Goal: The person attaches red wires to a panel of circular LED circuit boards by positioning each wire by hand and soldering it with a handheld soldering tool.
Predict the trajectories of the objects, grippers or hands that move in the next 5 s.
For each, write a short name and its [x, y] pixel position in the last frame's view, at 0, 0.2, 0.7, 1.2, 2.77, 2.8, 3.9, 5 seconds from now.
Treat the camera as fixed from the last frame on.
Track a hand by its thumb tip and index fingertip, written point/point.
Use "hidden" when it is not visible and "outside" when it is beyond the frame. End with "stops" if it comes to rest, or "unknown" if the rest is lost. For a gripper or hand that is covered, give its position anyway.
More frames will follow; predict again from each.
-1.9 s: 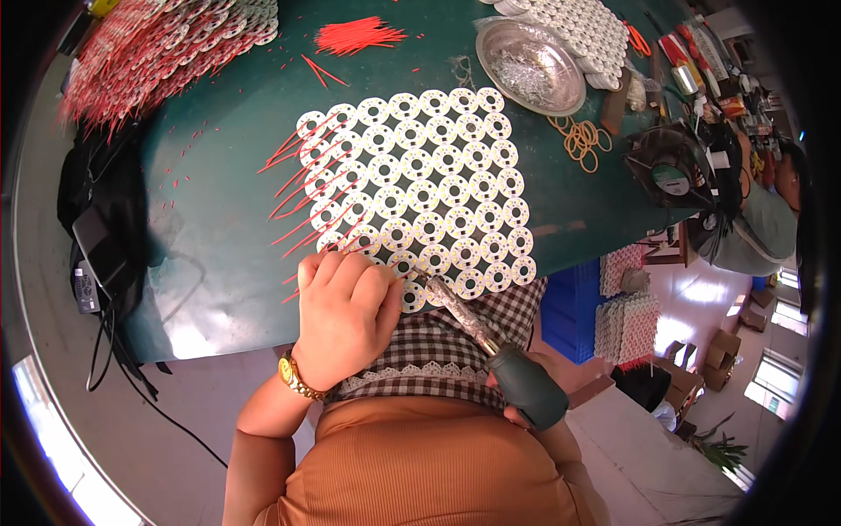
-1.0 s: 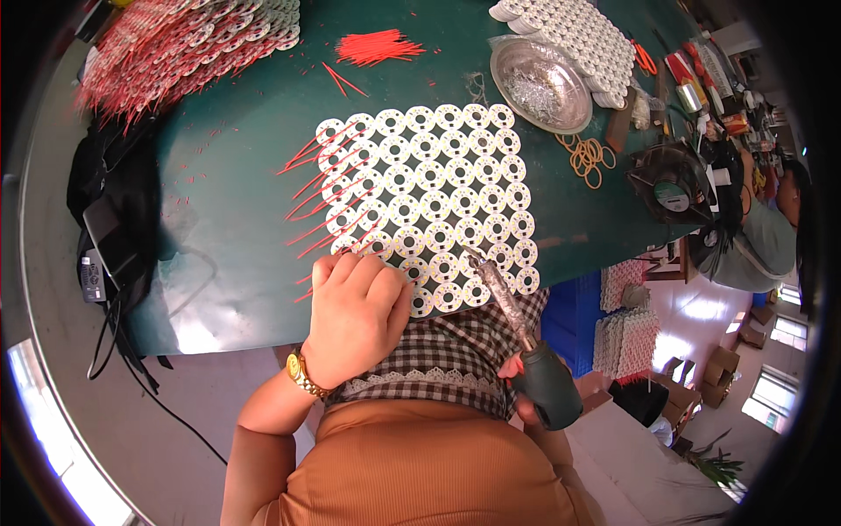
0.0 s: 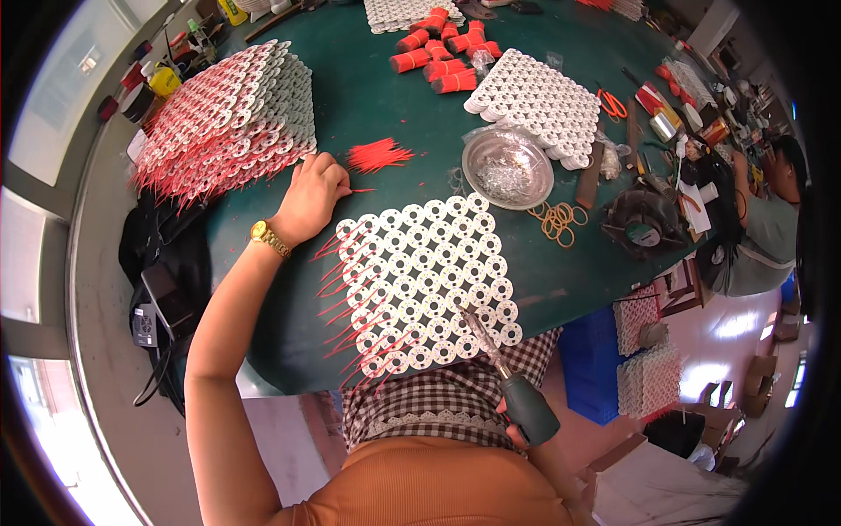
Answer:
soldering iron with dark green handle: [505, 372] [501, 371] [505, 368] [491, 364] [471, 362] [472, 362] [495, 371] [505, 416]
small bunch of red wires: [355, 191] [349, 183] [321, 177] [312, 204] [378, 149] [378, 149] [382, 304] [411, 357]
left hand: [343, 190]/[340, 183] [336, 185]/[336, 175] [321, 186]/[317, 181] [303, 202]/[301, 197] [371, 149]/[367, 145] [370, 149]/[366, 145] [374, 312]/[363, 308] [407, 365]/[398, 365]
right hand: [503, 425]/[505, 400] [500, 423]/[503, 396] [493, 421]/[503, 391] [486, 412]/[490, 384] [466, 419]/[479, 381] [467, 419]/[478, 380] [487, 422]/[485, 388] [509, 466]/[506, 425]

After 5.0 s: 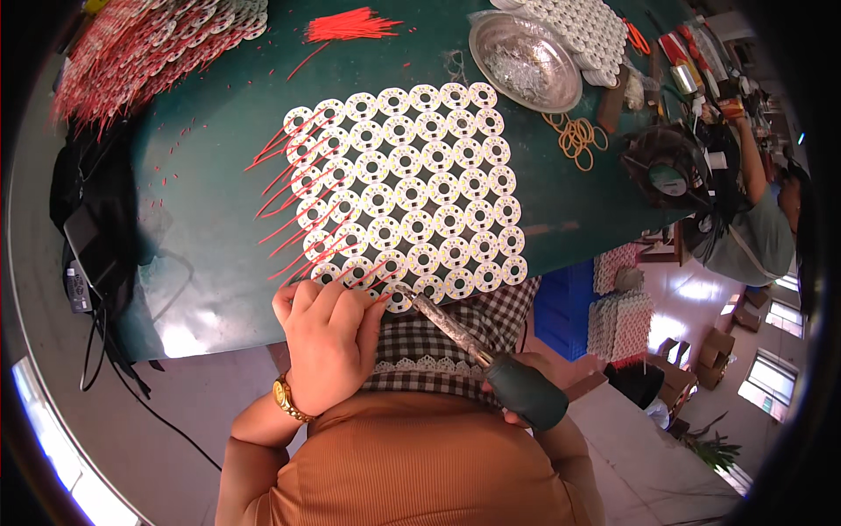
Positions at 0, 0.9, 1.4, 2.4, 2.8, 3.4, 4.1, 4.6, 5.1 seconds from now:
soldering iron with dark green handle: [489, 360] [483, 363] [498, 359] [484, 357] [496, 363] [492, 360] [510, 353] [502, 367] [489, 371]
small bunch of red wires: [385, 297] [384, 296] [383, 295] [399, 324] [401, 325] [402, 324] [394, 313] [395, 306] [395, 306]
left hand: [378, 304]/[367, 305] [377, 302]/[366, 304] [381, 300]/[368, 306] [391, 328]/[382, 323] [393, 328]/[381, 324] [395, 327]/[381, 322] [387, 318]/[377, 317] [388, 308]/[379, 318] [384, 309]/[378, 318]
right hand: [494, 420]/[489, 370] [476, 424]/[486, 373] [476, 414]/[488, 369] [478, 427]/[485, 371] [477, 414]/[488, 371] [485, 422]/[490, 388] [497, 421]/[490, 379] [490, 410]/[492, 393] [479, 419]/[484, 387]

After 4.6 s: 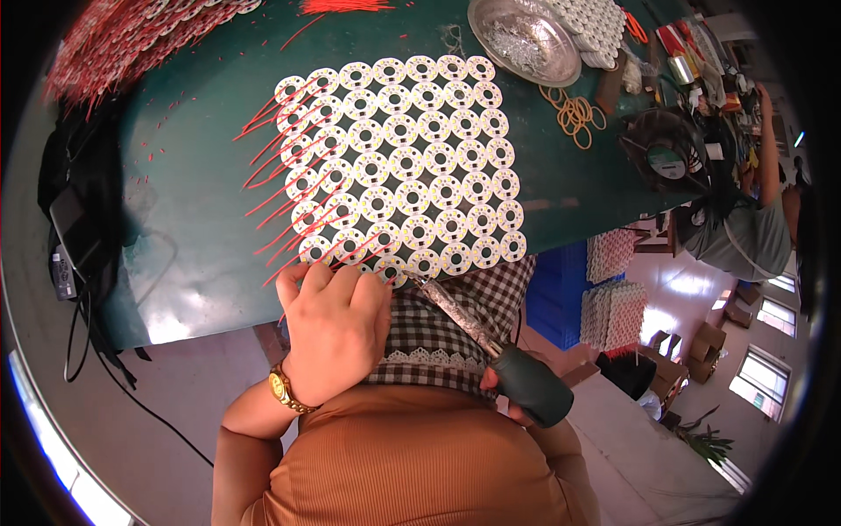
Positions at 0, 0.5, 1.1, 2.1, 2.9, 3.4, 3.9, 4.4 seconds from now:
soldering iron with dark green handle: [498, 352] [485, 357] [495, 347] [473, 348] [483, 345] [476, 343] [494, 328] [482, 302]
small bunch of red wires: [388, 285] [388, 285] [388, 285] [378, 325] [380, 324] [381, 322] [284, 267] [374, 206]
left hand: [380, 288]/[371, 298] [376, 289]/[370, 298] [384, 294]/[365, 296] [366, 295]/[379, 270] [365, 296]/[381, 270] [366, 298]/[381, 271] [293, 272]/[294, 260] [359, 216]/[362, 209]
right hand: [486, 397]/[488, 380] [475, 407]/[480, 373] [478, 402]/[480, 364] [463, 412]/[477, 360] [474, 418]/[476, 363] [473, 406]/[472, 365] [471, 399]/[477, 358] [481, 364]/[472, 333]

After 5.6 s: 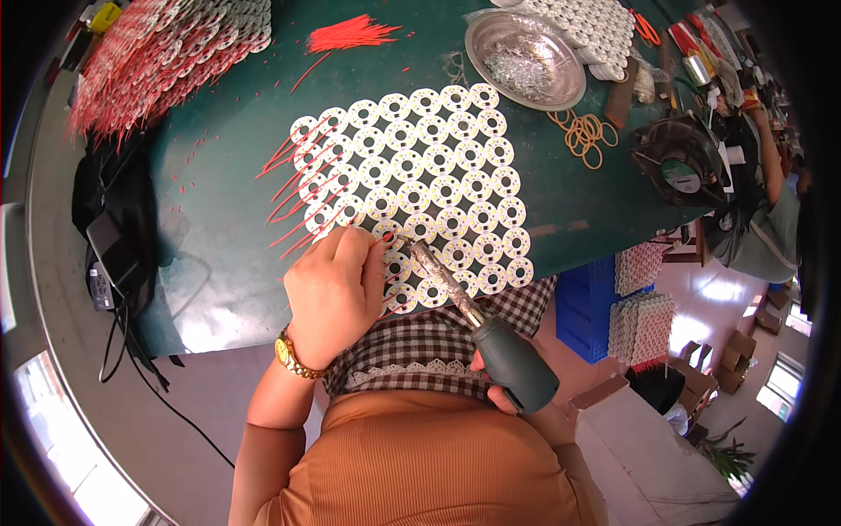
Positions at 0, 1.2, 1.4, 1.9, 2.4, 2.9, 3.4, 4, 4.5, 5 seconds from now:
soldering iron with dark green handle: [480, 322] [487, 318] [470, 325] [459, 315] [464, 308] [537, 270] [494, 250] [470, 290] [475, 295] [511, 280]
small bunch of red wires: [386, 237] [370, 239] [374, 236] [375, 236] [377, 233] [376, 234] [370, 208] [386, 214] stops
left hand: [378, 245]/[368, 252] [363, 246]/[358, 252] [363, 247]/[358, 251] [367, 246]/[358, 253] [367, 243]/[357, 252] [368, 243]/[357, 250] [366, 215]/[348, 226] [379, 221]/[357, 237] stops
right hand: [468, 398]/[473, 367] [464, 394]/[476, 335] [457, 396]/[469, 339] [448, 387]/[464, 336] [449, 388]/[468, 339] [508, 338]/[523, 310] [487, 336]/[488, 283] [463, 363]/[479, 317] [464, 360]/[479, 328] [493, 364]/[496, 314]

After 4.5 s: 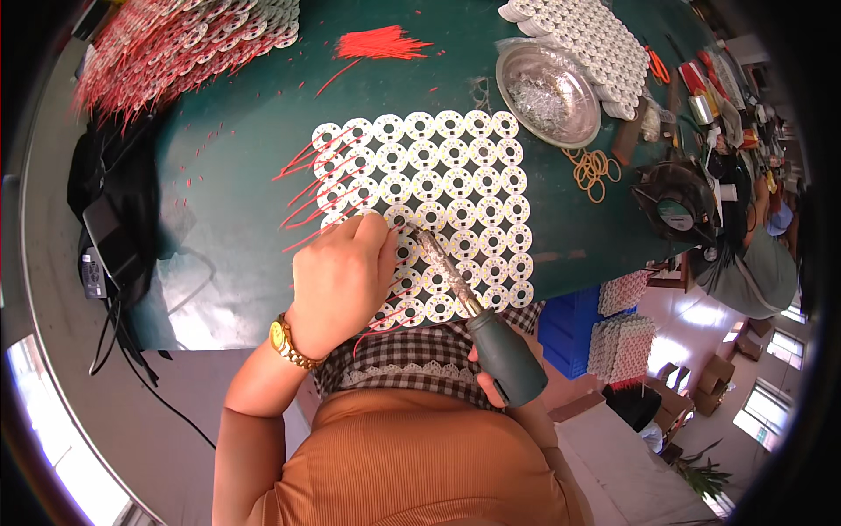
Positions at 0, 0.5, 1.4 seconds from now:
soldering iron with dark green handle: [474, 310] [509, 299] [467, 292]
left hand: [392, 234]/[373, 248] [387, 233]/[371, 243] [382, 224]/[370, 231]
right hand: [460, 371]/[476, 342] [488, 376]/[492, 329] [456, 361]/[464, 323]

